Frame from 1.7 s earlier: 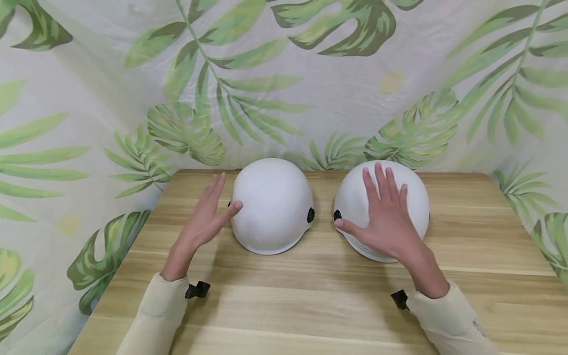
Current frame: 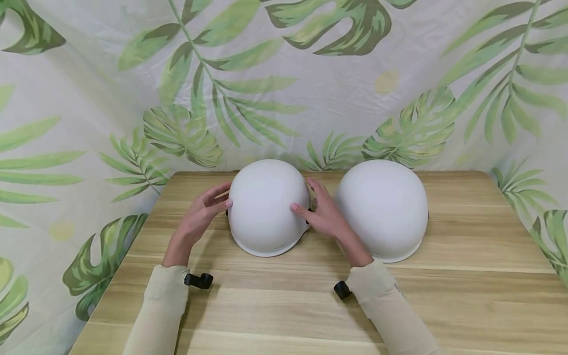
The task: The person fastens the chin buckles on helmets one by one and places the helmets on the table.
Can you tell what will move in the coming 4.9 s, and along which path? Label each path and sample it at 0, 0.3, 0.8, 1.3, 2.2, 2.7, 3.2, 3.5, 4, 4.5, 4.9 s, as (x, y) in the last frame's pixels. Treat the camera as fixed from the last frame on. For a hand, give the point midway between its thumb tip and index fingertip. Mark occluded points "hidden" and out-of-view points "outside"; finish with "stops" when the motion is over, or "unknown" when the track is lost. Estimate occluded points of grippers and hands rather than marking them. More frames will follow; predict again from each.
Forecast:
white helmet with chin strap: (269, 207) (269, 207) (266, 204) (263, 203) (258, 200) (257, 198) stops
left hand: (222, 192) (223, 192) (222, 186) (221, 184) (216, 181) (216, 180) (216, 180) (217, 178) (213, 175) stops

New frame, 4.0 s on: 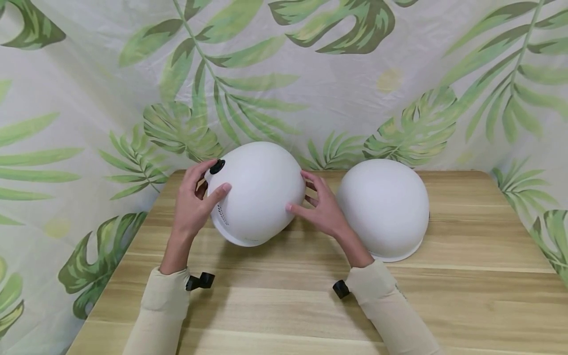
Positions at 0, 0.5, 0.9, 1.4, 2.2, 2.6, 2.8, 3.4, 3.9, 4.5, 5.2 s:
white helmet with chin strap: (256, 193) (254, 194) (255, 194) (256, 194) (265, 199) (266, 199) (266, 199) (270, 194) (269, 191) (270, 190) (274, 196)
left hand: (214, 173) (210, 172) (211, 173) (215, 173) (227, 178) (218, 176) (217, 176) (221, 180) (219, 183) stops
right hand: (283, 189) (282, 191) (282, 192) (280, 192) (284, 185) (284, 183) (278, 185) (293, 176) (298, 178) (304, 181) (308, 185)

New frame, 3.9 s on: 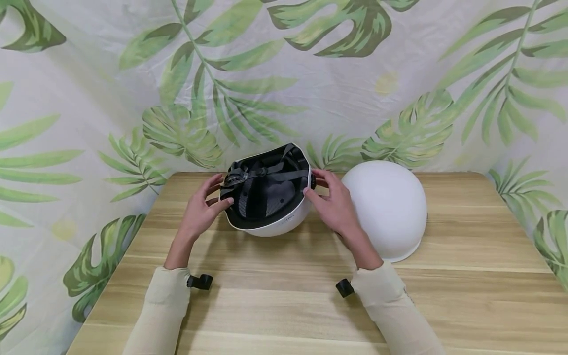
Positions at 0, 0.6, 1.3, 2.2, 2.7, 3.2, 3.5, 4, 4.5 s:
white helmet with chin strap: (268, 192) (269, 191) (273, 197) stops
left hand: (218, 185) (219, 187) (220, 189) (206, 185) (202, 182) (198, 180) (202, 181) (202, 184) (210, 195)
right hand: (297, 180) (303, 182) (307, 186) (297, 183) (239, 190) (218, 193) (221, 197) (222, 195) (240, 172)

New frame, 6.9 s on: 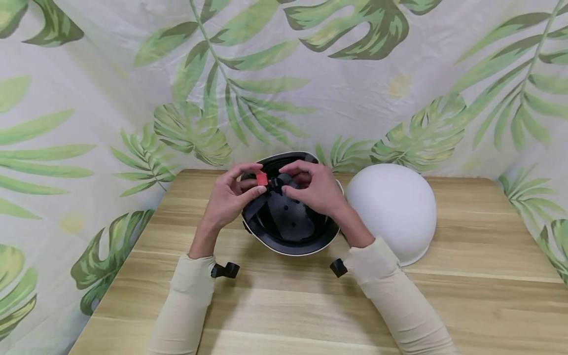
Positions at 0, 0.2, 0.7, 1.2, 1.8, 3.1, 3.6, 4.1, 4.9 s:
left hand: (253, 179) (252, 179) (256, 182) (258, 183) (257, 183) (259, 179) (254, 177) (256, 173) (267, 180)
right hand: (272, 181) (275, 182) (278, 185) (283, 176) (283, 178) (283, 184) (277, 193) (288, 182) (288, 182)

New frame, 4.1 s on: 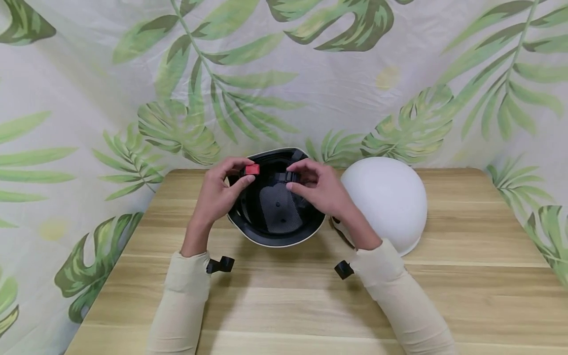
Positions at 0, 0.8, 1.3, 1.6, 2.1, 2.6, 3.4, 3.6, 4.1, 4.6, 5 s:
left hand: (245, 171) (256, 177) (257, 180) (258, 180) (260, 185) (260, 186) (260, 196) (260, 196) (248, 186) (232, 181) (224, 175)
right hand: (277, 179) (277, 179) (277, 179) (277, 180) (272, 182) (269, 185) (269, 195) (269, 196) (285, 182) (305, 177) (306, 182)

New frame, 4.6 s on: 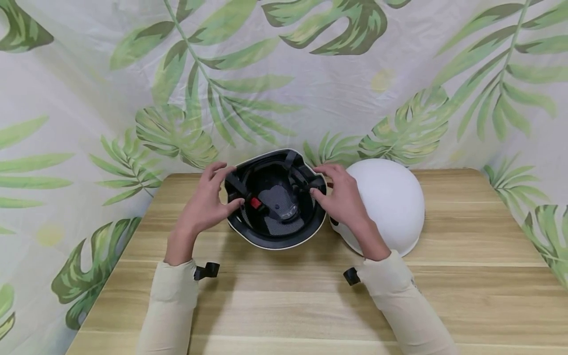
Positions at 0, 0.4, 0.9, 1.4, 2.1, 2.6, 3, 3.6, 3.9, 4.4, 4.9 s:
white helmet with chin strap: (276, 199) (274, 199) (266, 196) (261, 193) (264, 190) (263, 191) (261, 190) (260, 193) (261, 193) (259, 196) (258, 197)
left hand: (230, 184) (222, 178) (213, 181) (211, 180) (209, 183) (210, 178) (211, 173) (214, 174) (218, 176) stops
right hand: (302, 179) (304, 184) (296, 191) (294, 192) (296, 193) (292, 198) (289, 201) (287, 207) (287, 208) (287, 211) (285, 215)

